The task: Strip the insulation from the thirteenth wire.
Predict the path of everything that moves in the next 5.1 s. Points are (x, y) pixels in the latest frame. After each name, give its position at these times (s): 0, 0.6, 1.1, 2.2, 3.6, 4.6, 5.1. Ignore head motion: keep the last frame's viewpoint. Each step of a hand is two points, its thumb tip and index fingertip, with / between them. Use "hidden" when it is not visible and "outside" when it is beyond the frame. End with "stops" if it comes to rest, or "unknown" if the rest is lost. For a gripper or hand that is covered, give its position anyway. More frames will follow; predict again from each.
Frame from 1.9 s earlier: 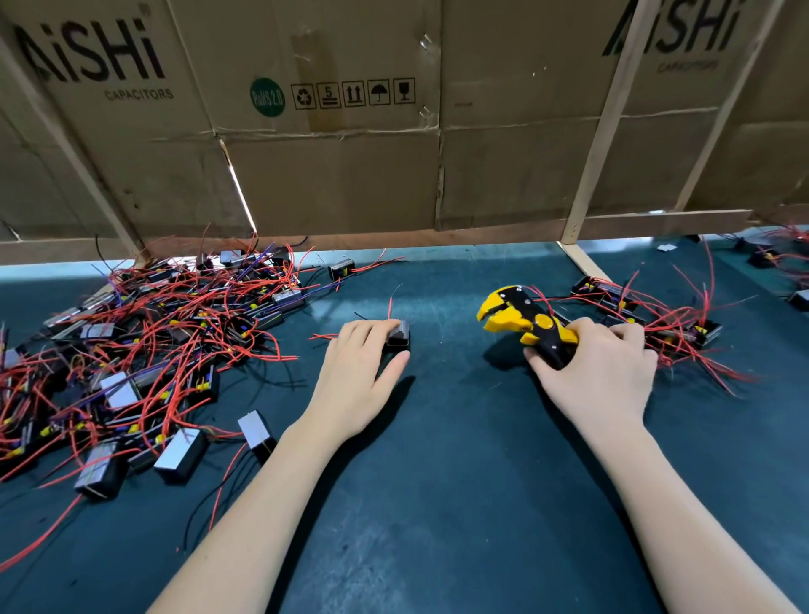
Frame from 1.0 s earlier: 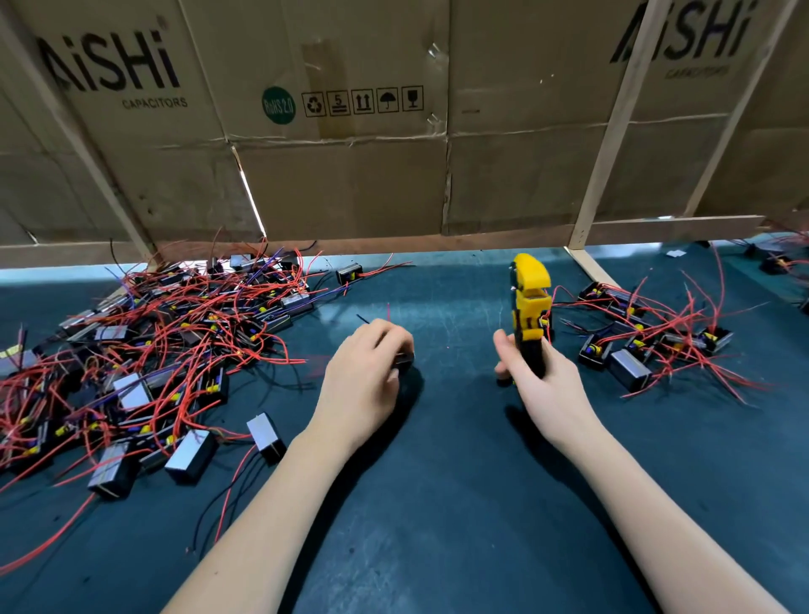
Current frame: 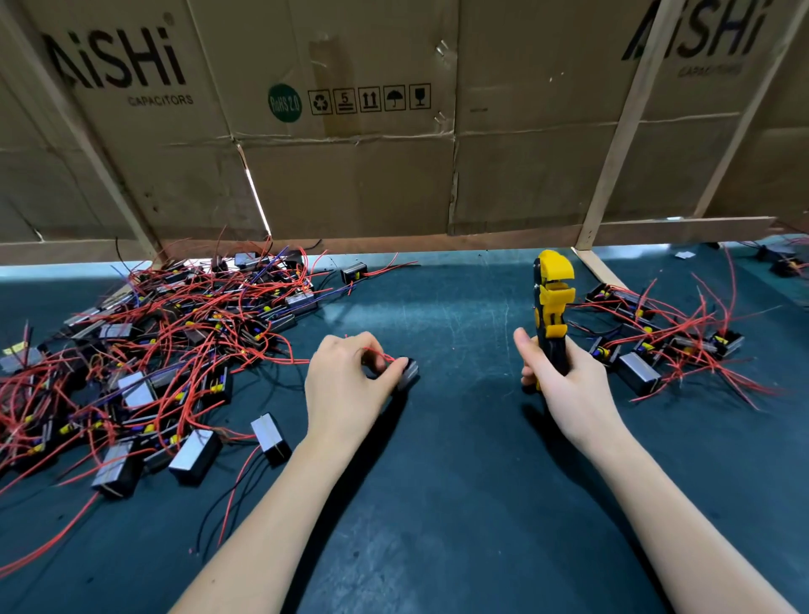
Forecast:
yellow and black wire stripper: (551, 314) (532, 319) (534, 318) (516, 331) (496, 345) (504, 343) (494, 349)
black capacitor with red and black wires: (403, 373) (414, 371) (429, 381) (364, 357) (395, 376) (407, 392) (405, 394)
left hand: (406, 359)/(381, 377) (406, 369)/(409, 358) (434, 399)/(430, 372) (398, 335)/(401, 341) (422, 369)/(416, 380) (432, 375)/(421, 413) (428, 381)/(413, 417)
right hand: (519, 332)/(533, 364) (503, 344)/(528, 372) (504, 343)/(528, 371) (506, 357)/(549, 361) (500, 370)/(548, 363) (506, 369)/(553, 351) (499, 378)/(542, 360)

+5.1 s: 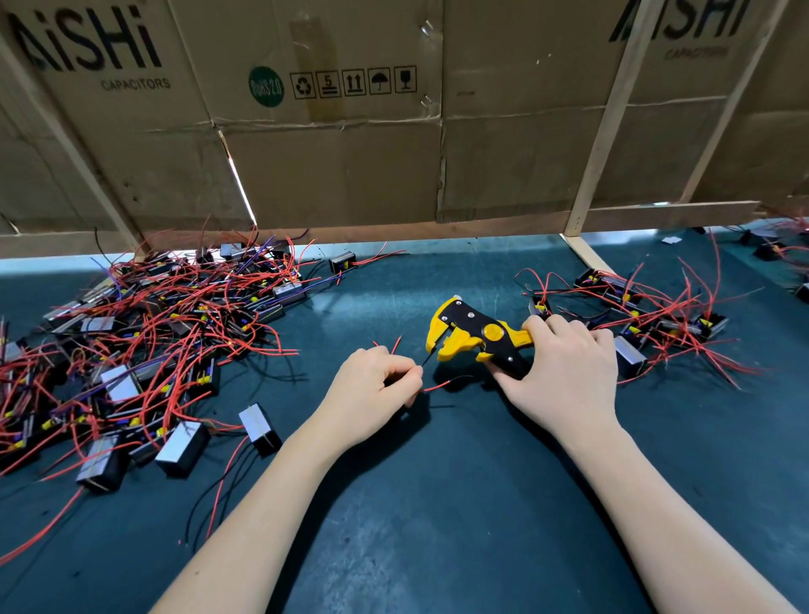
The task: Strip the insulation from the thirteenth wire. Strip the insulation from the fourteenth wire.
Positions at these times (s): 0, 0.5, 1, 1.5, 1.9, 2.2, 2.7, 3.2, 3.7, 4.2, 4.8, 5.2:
yellow and black wire stripper: (483, 335) (481, 339) (486, 330) (518, 308) (559, 282) (480, 339) (527, 311) (525, 304) (526, 320) (534, 310) (493, 324) (504, 323)
black capacitor with red and black wires: (394, 381) (393, 383) (393, 382) (421, 376) (535, 343) hidden hidden hidden hidden hidden hidden hidden
black capacitor with red and black wires: hidden hidden hidden hidden hidden hidden hidden (451, 379) (401, 366) (359, 361) (370, 358) (379, 367)
left hand: (417, 368)/(403, 403) (414, 374)/(401, 406) (411, 374)/(400, 407) (424, 353)/(438, 335) (346, 339)/(351, 305) (277, 348)/(264, 335) (365, 355)/(369, 355) (438, 353)/(424, 399) (384, 377)/(417, 346) (351, 326)/(367, 306) (387, 345)/(393, 336) (409, 356)/(413, 360)
right hand: (488, 364)/(531, 345) (489, 365)/(531, 357) (493, 360)/(534, 353) (516, 330)/(557, 330) (536, 305)/(569, 308) (474, 366)/(499, 348) (515, 332)/(537, 335) (505, 320)/(484, 330) (491, 347)/(475, 348) (490, 348)/(480, 337) (476, 353)/(506, 362) (508, 346)/(558, 344)

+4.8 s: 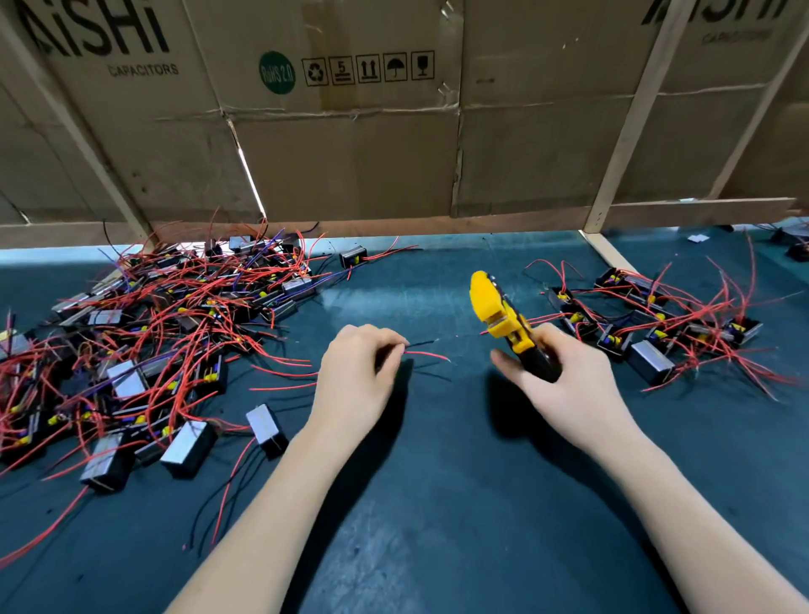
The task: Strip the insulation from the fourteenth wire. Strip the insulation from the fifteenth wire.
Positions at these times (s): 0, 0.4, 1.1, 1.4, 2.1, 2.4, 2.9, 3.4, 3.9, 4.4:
yellow and black wire stripper: (512, 327) (522, 324) (500, 336) (505, 338) (527, 320) (522, 328) (517, 333) (540, 315) (576, 292) (570, 294)
black capacitor with red and black wires: (382, 358) (391, 368) (401, 371) (401, 372) (391, 372) (401, 382) (398, 371) (408, 366) (544, 335) (544, 335)
left hand: (399, 345)/(406, 336) (423, 358)/(427, 362) (435, 365)/(437, 372) (436, 366)/(436, 374) (434, 382)/(429, 378) (428, 366)/(423, 368) (431, 375)/(427, 376) (428, 362)/(427, 361) (327, 330)/(335, 301) (277, 326)/(279, 319)
right hand: (494, 356)/(525, 366) (526, 348)/(580, 348) (521, 359)/(561, 354) (524, 362)/(563, 363) (533, 347)/(583, 336) (537, 354)/(585, 340) (528, 355)/(570, 356) (540, 339)/(592, 333) (567, 314)/(607, 307) (561, 315)/(603, 306)

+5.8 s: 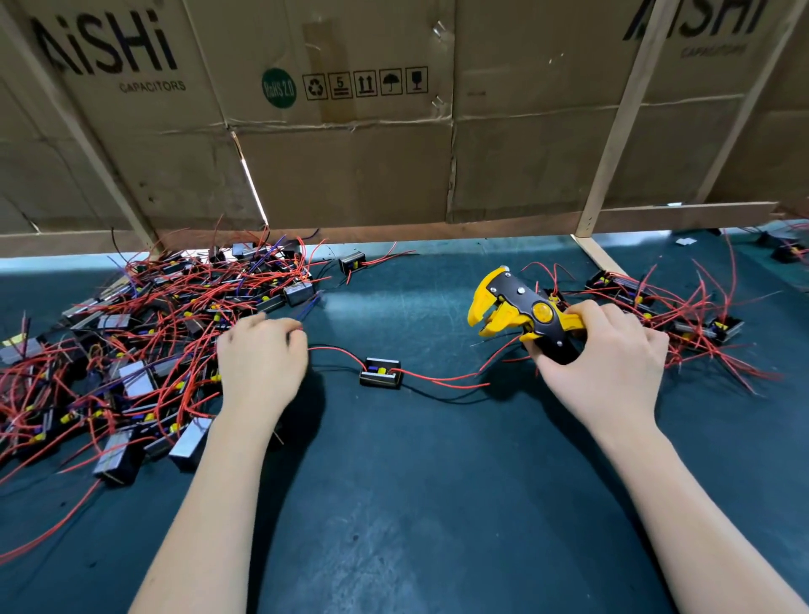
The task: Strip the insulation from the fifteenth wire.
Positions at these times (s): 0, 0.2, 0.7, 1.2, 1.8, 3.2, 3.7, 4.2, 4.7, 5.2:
yellow and black wire stripper: (527, 314) (526, 317) (528, 314) (524, 320) (520, 326) (519, 327) (508, 331) (498, 333) (497, 337) (511, 334)
black capacitor with red and black wires: (380, 372) (380, 372) (379, 372) (407, 382) (406, 381) (395, 432) (399, 431) (400, 431) (396, 431) (391, 424)
left hand: (286, 331)/(292, 328) (264, 320)/(232, 275) (353, 348)/(345, 350) (440, 373)/(446, 379) (447, 375)/(447, 388) (440, 365)/(442, 375) (436, 359)/(436, 370) (436, 361)/(437, 370) (444, 365)/(443, 375) (439, 368)/(439, 385)
right hand: (533, 338)/(568, 324) (532, 340)/(568, 328) (530, 340)/(567, 328) (531, 344)/(568, 330) (530, 350)/(569, 332) (532, 352)/(569, 333) (524, 356)/(558, 339) (513, 355)/(550, 352) (511, 360)/(552, 356) (521, 357)/(563, 343)

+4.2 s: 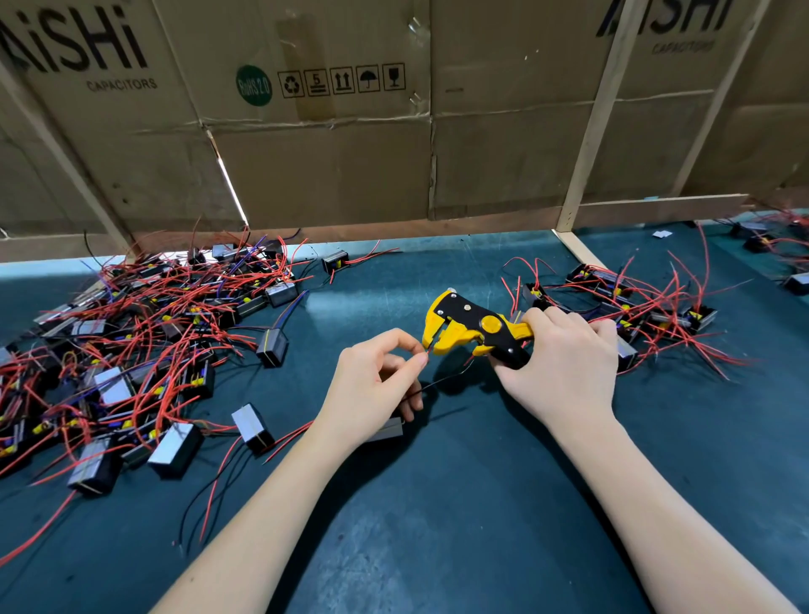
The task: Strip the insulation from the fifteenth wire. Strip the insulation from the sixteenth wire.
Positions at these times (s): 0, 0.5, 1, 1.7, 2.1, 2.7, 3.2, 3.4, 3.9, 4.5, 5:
yellow and black wire stripper: (480, 328) (480, 332) (494, 329) (482, 333) (514, 309) (457, 395) (541, 311) (568, 277) (508, 308) (479, 324) (498, 320)
black capacitor with red and black wires: (386, 429) (382, 429) (377, 423) (378, 423) (418, 414) (505, 389) (589, 363) (625, 353) stops
black capacitor with blue, brown and red wires: (272, 347) (272, 347) (272, 347) (272, 347) (272, 347) (327, 355) (376, 361) (374, 357) (375, 349) (371, 413) (370, 396)
left hand: (419, 358)/(421, 366) (427, 362)/(426, 371) (423, 365)/(423, 381) (424, 368)/(421, 381) (438, 372)/(442, 356) (287, 350)/(271, 322) (357, 372)/(390, 355) (367, 357)/(385, 345) (379, 348)/(372, 327) (382, 372)/(366, 373) (395, 340)/(403, 349)
right hand: (496, 349)/(532, 345) (495, 355)/(534, 349) (504, 351)/(544, 336) (502, 360)/(534, 362) (516, 331)/(559, 322) (458, 426)/(477, 393) (549, 336)/(592, 319) (549, 296)/(592, 292) (477, 343)/(494, 338) (458, 354)/(477, 356) (489, 343)/(533, 348)

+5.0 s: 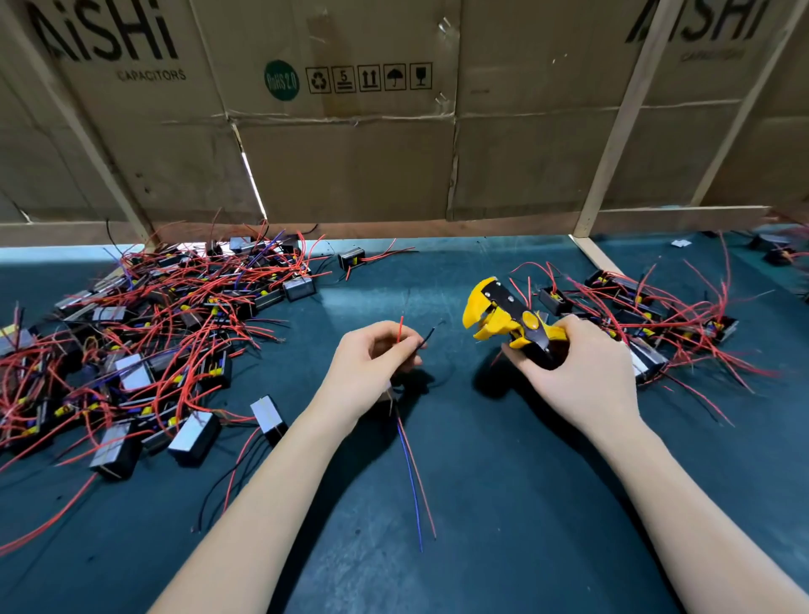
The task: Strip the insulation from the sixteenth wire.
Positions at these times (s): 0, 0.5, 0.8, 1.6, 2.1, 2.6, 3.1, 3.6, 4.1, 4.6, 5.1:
yellow and black wire stripper: (517, 323) (504, 335) (489, 343) (489, 339) (489, 344) (520, 323) (518, 325) (511, 330) (509, 332) (492, 338) (491, 341)
black capacitor with blue, brown and red wires: (391, 392) (408, 404) (418, 391) (393, 417) (391, 417) (392, 411) (403, 424) (393, 431) (401, 422) stops
left hand: (414, 338)/(422, 347) (448, 363)/(453, 375) (432, 342)/(442, 353) (435, 359)/(439, 373) (437, 362)/(439, 377) (429, 359)/(440, 357) (457, 388)/(447, 372) (431, 387)/(424, 387) (439, 362)/(440, 366) (433, 366)/(435, 373) (436, 363)/(433, 372)
right hand: (507, 345)/(551, 352) (504, 355)/(555, 345) (492, 367)/(541, 344) (490, 364)/(539, 352) (496, 365)/(544, 369) (521, 343)/(574, 334) (521, 344)/(572, 335) (516, 351)/(565, 338) (515, 353)/(562, 340) (499, 362)/(542, 342) (498, 363)/(539, 358)

